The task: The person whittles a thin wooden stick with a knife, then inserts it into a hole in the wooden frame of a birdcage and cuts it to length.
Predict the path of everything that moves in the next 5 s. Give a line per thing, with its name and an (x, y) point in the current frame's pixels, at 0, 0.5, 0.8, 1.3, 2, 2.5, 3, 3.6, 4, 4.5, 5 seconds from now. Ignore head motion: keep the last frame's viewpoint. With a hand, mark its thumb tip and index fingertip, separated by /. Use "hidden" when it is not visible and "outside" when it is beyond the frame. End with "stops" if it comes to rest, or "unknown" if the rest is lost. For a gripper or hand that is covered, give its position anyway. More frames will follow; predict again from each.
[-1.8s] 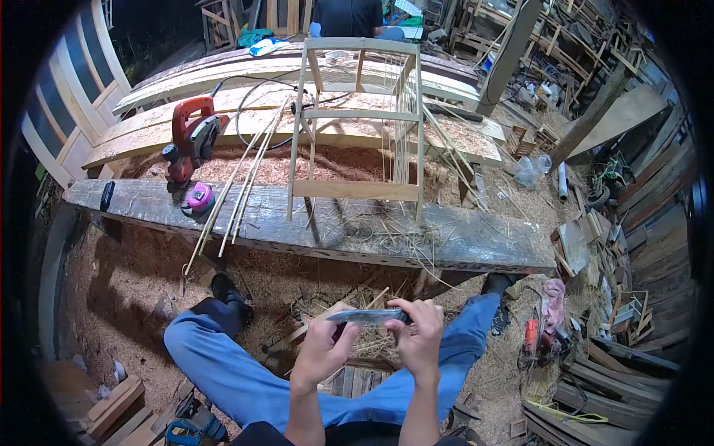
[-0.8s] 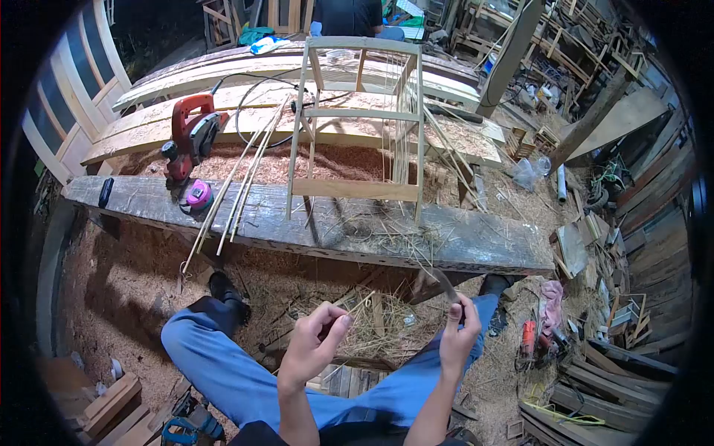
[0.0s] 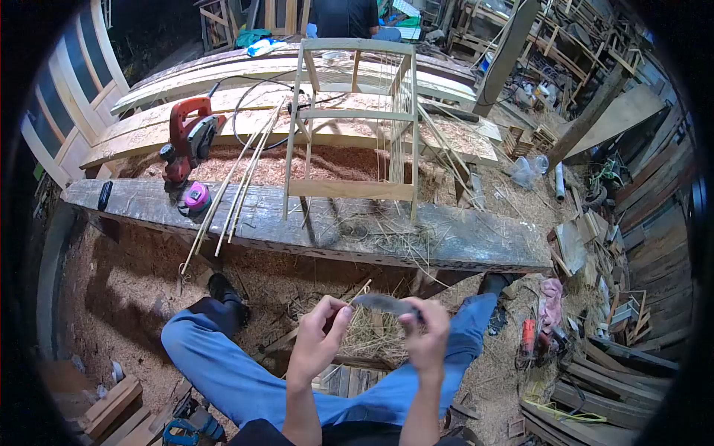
knife with black handle: (394, 306) (437, 293) (347, 314) (343, 312) (373, 298) (349, 311) (376, 298) (334, 317) (431, 278) (349, 313) (411, 286)
thin wooden stick: (354, 299) (342, 297) (363, 304) (363, 303) (363, 306) (357, 298) (346, 302) (356, 301) (353, 316) (359, 297) (360, 309)
left hand: (348, 309)/(347, 310) (337, 307)/(337, 310) (353, 316)/(353, 316) (351, 309)/(350, 311) (357, 315)/(352, 317) (344, 315)/(346, 314) (341, 314)/(342, 316) (343, 316)/(346, 311) (337, 327)/(343, 328) (349, 314)/(352, 305) (349, 322)/(353, 321)
right hand: (397, 312)/(405, 301) (445, 299)/(452, 297) (358, 316)/(370, 304) (351, 318)/(364, 304) (375, 307)/(386, 300) (358, 318)/(370, 306) (387, 301)/(396, 296) (342, 324)/(354, 309) (434, 290)/(437, 287) (354, 318)/(363, 307) (410, 295)/(414, 293)

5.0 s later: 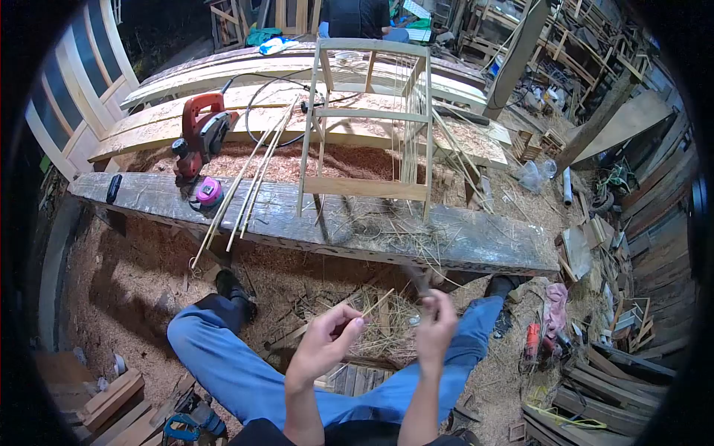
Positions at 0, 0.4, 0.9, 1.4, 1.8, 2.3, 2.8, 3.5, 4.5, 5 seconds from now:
knife with black handle: (422, 285) (379, 303) (371, 308) (416, 292) (352, 314) (371, 312) (363, 316) (358, 310) (374, 328) (379, 326)
thin wooden stick: (373, 307) (383, 299) (379, 300) (371, 296) (377, 300) (380, 299) (382, 302) (380, 298) (392, 310) (394, 307)
left hand: (361, 319)/(364, 318) (369, 313)/(377, 311) (361, 314)/(366, 317) (357, 309)/(364, 308) (361, 312)/(366, 310) (358, 316)/(364, 315) (362, 320)/(362, 322) (361, 319)/(365, 315) (367, 329)/(372, 331) (373, 330)/(373, 335)
right hand: (421, 294)/(425, 292) (381, 311)/(391, 302) (372, 314)/(384, 302) (418, 298)/(423, 296) (360, 320)/(372, 309) (375, 320)/(389, 309) (369, 325)/(382, 314) (365, 319)/(378, 309) (380, 341)/(396, 323) (388, 337)/(399, 320)

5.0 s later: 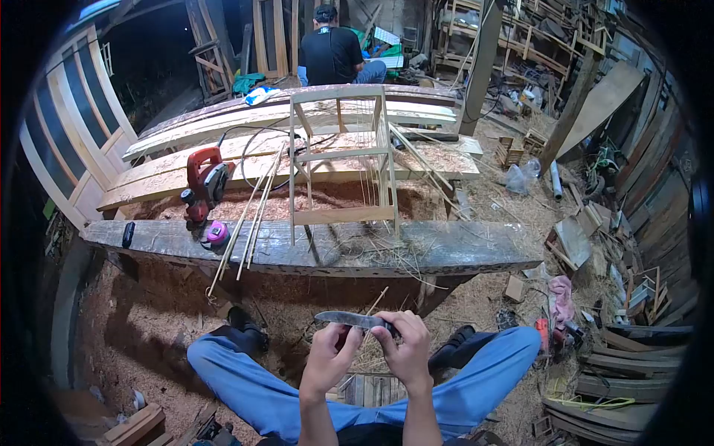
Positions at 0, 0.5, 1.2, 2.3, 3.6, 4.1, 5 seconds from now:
knife with black handle: (360, 320) (362, 323) (356, 316) (372, 302) (370, 281) (388, 264) (365, 249)
thin wooden stick: (373, 306) (375, 308) (375, 305) (383, 292) (390, 266) (335, 252) (380, 234)
left hand: (357, 326)/(359, 331) (360, 328)/(363, 326) (363, 323)/(365, 320) (370, 312)/(373, 310) (373, 288)/(380, 291) (323, 273)/(331, 270) (371, 249)/(373, 243)
right hand: (367, 327)/(378, 315) (370, 331)/(380, 317) (364, 323)/(373, 312) (375, 311)/(388, 300) (380, 288)/(392, 270) (397, 273)/(412, 262) (375, 251)/(384, 240)

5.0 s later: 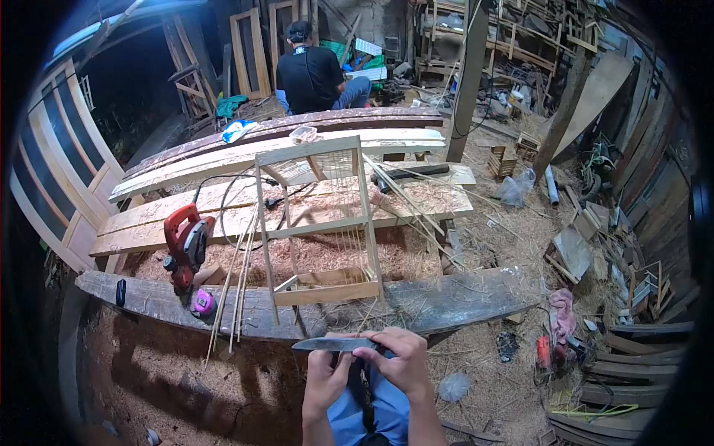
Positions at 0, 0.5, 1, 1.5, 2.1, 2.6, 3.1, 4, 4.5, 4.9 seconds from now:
knife with black handle: (346, 345) (333, 335) (314, 365) (422, 340) (335, 356) (351, 347) (367, 347) (371, 343) (335, 369) (339, 367)
thin wooden stick: (361, 326) (347, 318) (333, 344) (383, 330) (359, 332) (335, 326) (321, 331) (346, 348) (345, 350) (354, 353)
left hand: (353, 343)/(355, 335) (335, 336)/(342, 331) (326, 363)/(329, 357) (373, 353)/(376, 348) (347, 353)/(347, 344) (326, 353)/(328, 347) (319, 355)/(322, 354) (339, 363)/(339, 363) (340, 364)/(344, 358) (346, 368)/(348, 363)
right hand: (356, 348)/(366, 332) (338, 343)/(347, 329) (323, 370)/(330, 348) (426, 347)/(433, 332) (342, 360)/(358, 343) (355, 351)/(377, 339) (370, 353)/(389, 340) (383, 346)/(399, 340) (341, 374)/(357, 357) (347, 374)/(362, 357)

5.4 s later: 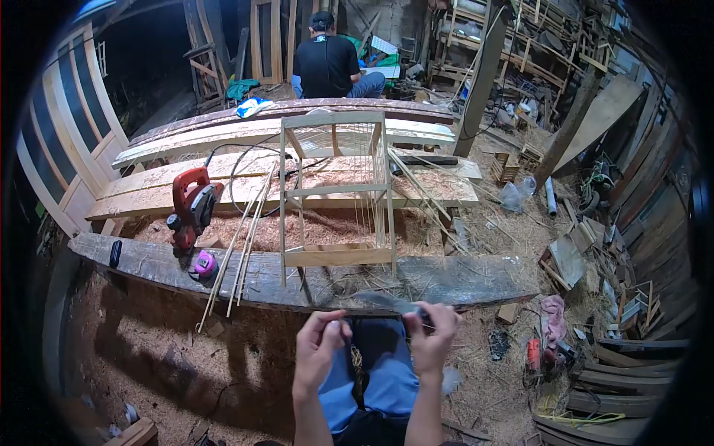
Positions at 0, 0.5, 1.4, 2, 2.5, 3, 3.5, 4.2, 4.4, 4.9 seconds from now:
knife with black handle: (398, 306) (342, 324) (449, 293) (341, 328) (346, 334) (358, 334) (376, 310) (346, 332) (349, 332) (354, 334)
thin wooden stick: (346, 301) (362, 307) (326, 306) (371, 296) (376, 305) (383, 308) (355, 314) (369, 307) (374, 308) (388, 307)
left hand: (337, 319)/(344, 311) (350, 329)/(354, 324) (315, 325)/(317, 320) (357, 330)/(356, 319) (357, 330)/(359, 327) (370, 332)/(370, 327) (346, 329)/(349, 329) (358, 328)/(363, 326) (356, 333)/(364, 337) (366, 336)/(370, 334)
right hand: (401, 311)/(416, 305) (354, 330)/(364, 314) (450, 299)/(460, 299) (354, 335)/(367, 319) (356, 339)/(369, 323) (367, 338)/(380, 323) (383, 324)/(397, 312) (356, 338)/(366, 322) (359, 337)/(371, 323) (363, 338)/(374, 324)

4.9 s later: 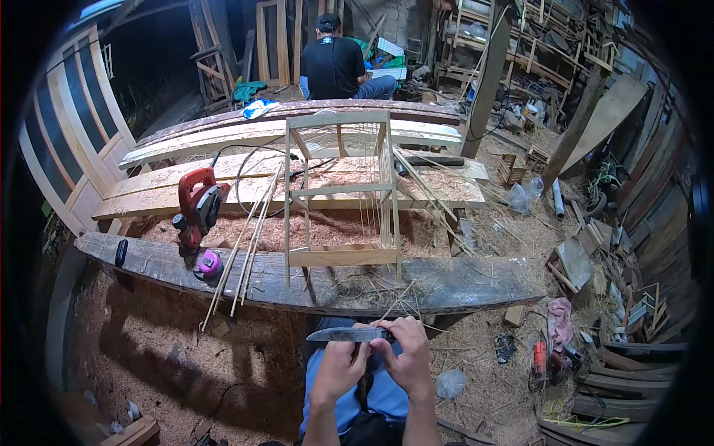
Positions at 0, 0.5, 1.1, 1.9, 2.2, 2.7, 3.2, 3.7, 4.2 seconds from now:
knife with black handle: (357, 334) (367, 334) (348, 331) (380, 321) (442, 295) (358, 338) (454, 297) (341, 336) (366, 336)
thin wooden stick: (392, 308) (395, 306) (356, 296) (373, 307) (367, 319) (383, 307) (334, 326) (367, 309) (393, 309)
left hand: (369, 337)/(373, 335) (373, 338)/(375, 344) (347, 323)/(354, 336) (354, 336)/(355, 342) (359, 337)/(359, 346) (369, 332)/(373, 343) (322, 344)/(330, 361) (357, 334)/(360, 332) (372, 336)/(375, 333)
right hand: (366, 339)/(377, 325) (380, 337)/(392, 322) (358, 332)/(368, 318) (387, 326)/(398, 309) (445, 305)/(449, 301) (369, 342)/(376, 324) (460, 303)/(464, 301) (353, 341)/(363, 324) (376, 339)/(386, 322)

